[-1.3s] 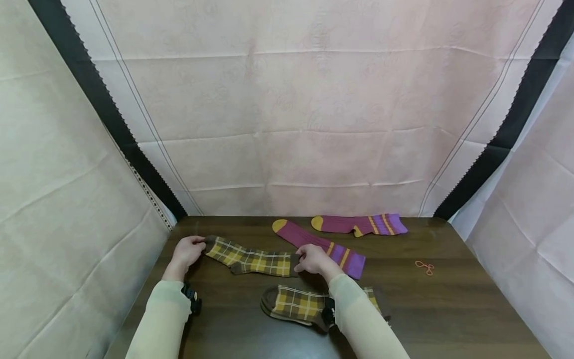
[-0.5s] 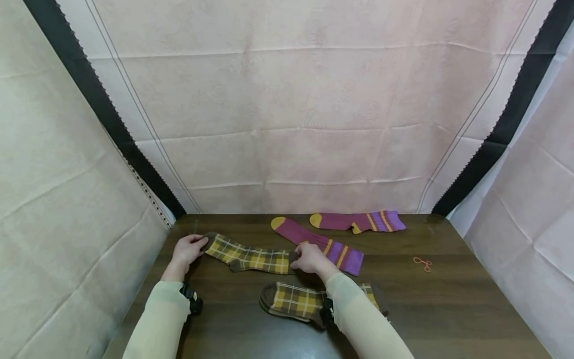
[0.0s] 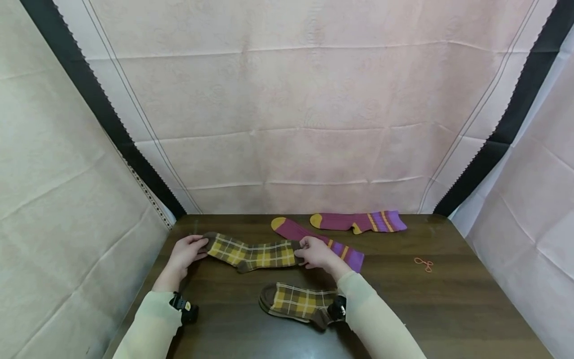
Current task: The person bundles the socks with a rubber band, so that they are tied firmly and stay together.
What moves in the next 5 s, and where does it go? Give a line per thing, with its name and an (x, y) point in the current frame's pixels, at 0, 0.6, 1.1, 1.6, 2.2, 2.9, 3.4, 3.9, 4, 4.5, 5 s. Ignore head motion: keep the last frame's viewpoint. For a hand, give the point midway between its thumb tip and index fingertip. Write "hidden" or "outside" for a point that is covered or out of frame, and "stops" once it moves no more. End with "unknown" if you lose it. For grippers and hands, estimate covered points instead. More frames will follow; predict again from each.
yellow and brown plaid sock: (251, 255) (270, 252) (296, 271) (319, 296) (325, 302) stops
left hand: (204, 239) (219, 240) (240, 259) (262, 281) (268, 288) (268, 291) (267, 293) (265, 292) (265, 292) (264, 291) (262, 282)
right hand: (296, 251) (322, 244) (352, 258) (375, 278) (383, 285) (380, 296) (382, 301) (384, 300) (384, 300) (384, 298) (375, 278)

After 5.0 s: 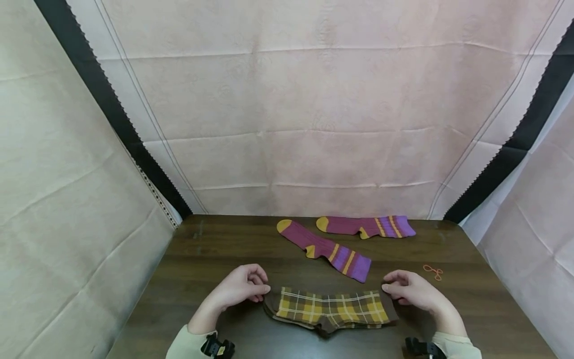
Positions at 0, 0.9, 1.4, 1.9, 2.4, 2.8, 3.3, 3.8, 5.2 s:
maroon and purple striped sock: (322, 247) (322, 247) (322, 247) (322, 248) (321, 248) (321, 248) (320, 254) (319, 260) (320, 259)
left hand: (267, 285) (276, 254) (289, 245) (294, 239) (297, 242) (297, 244) (293, 252) (291, 258) (271, 247)
right hand: (382, 284) (370, 268) (370, 263) (366, 264) stops

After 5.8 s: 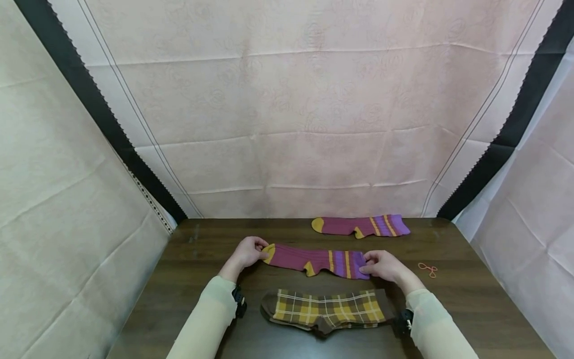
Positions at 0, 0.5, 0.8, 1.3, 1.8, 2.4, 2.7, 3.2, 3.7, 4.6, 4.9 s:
maroon and purple striped sock: (316, 259) (316, 260) (316, 260) (315, 260) (317, 256) (320, 258) (321, 275) (324, 290) (330, 301) (327, 310) (328, 310)
left hand: (266, 252) (265, 253) (265, 252) (264, 249) (264, 244) (262, 248) (262, 258) (264, 271) (268, 281) (264, 296) (264, 294)
right hand: (360, 265) (360, 265) (360, 266) (361, 264) (365, 256) (377, 254) (381, 263) (383, 277) (390, 283) (386, 304) (387, 306)

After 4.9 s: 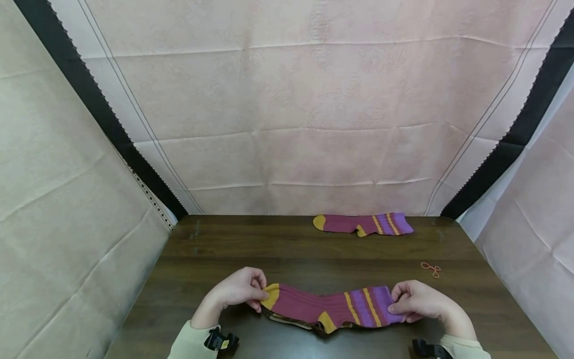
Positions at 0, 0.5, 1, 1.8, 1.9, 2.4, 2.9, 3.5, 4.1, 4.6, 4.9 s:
maroon and purple striped sock: (362, 223) (362, 223) (362, 223) (362, 223) (362, 223) (362, 223) (359, 222) (356, 228) (346, 244) (335, 260) (335, 260)
left hand: (265, 293) (267, 297) (268, 297) (266, 293) (265, 289) (261, 270) (259, 267) (261, 266) (268, 257) (276, 250) (286, 244)
right hand: (389, 306) (385, 303) (383, 304) (380, 296) (380, 288) (363, 239) (354, 230) (350, 242) (340, 263) (334, 273) (340, 253)

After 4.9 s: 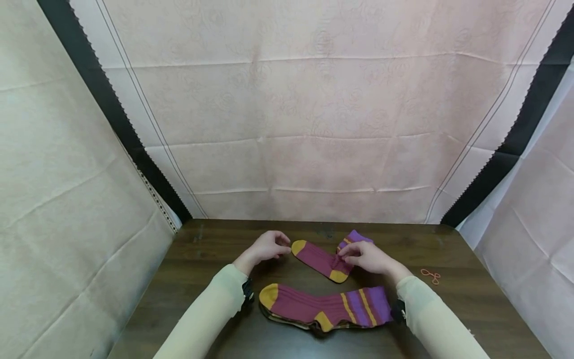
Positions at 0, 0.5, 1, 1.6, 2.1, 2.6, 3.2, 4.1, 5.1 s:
left hand: (288, 247) (294, 245) (295, 250) (295, 256) (293, 260) (295, 258) (296, 255) (296, 255) (284, 245)
right hand: (340, 257) (362, 239) (364, 245) (366, 249) (367, 250) (368, 253) (366, 250) (366, 250) (375, 242)

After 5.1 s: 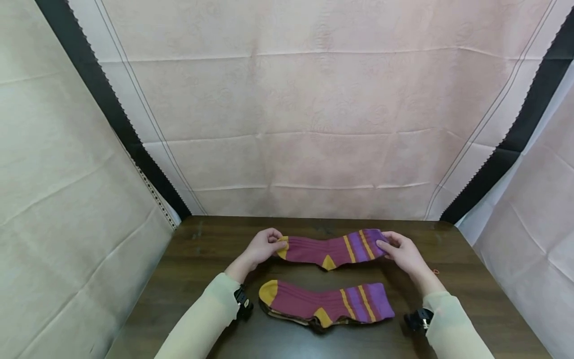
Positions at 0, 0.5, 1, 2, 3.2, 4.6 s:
maroon and purple striped sock: (330, 251) (328, 253) (328, 275) (327, 302) (326, 302) (313, 285)
left hand: (284, 242) (276, 239) (273, 257) (274, 281) (270, 288) (293, 255)
right hand: (374, 239) (381, 246) (384, 267) (380, 294) (376, 296) (359, 277)

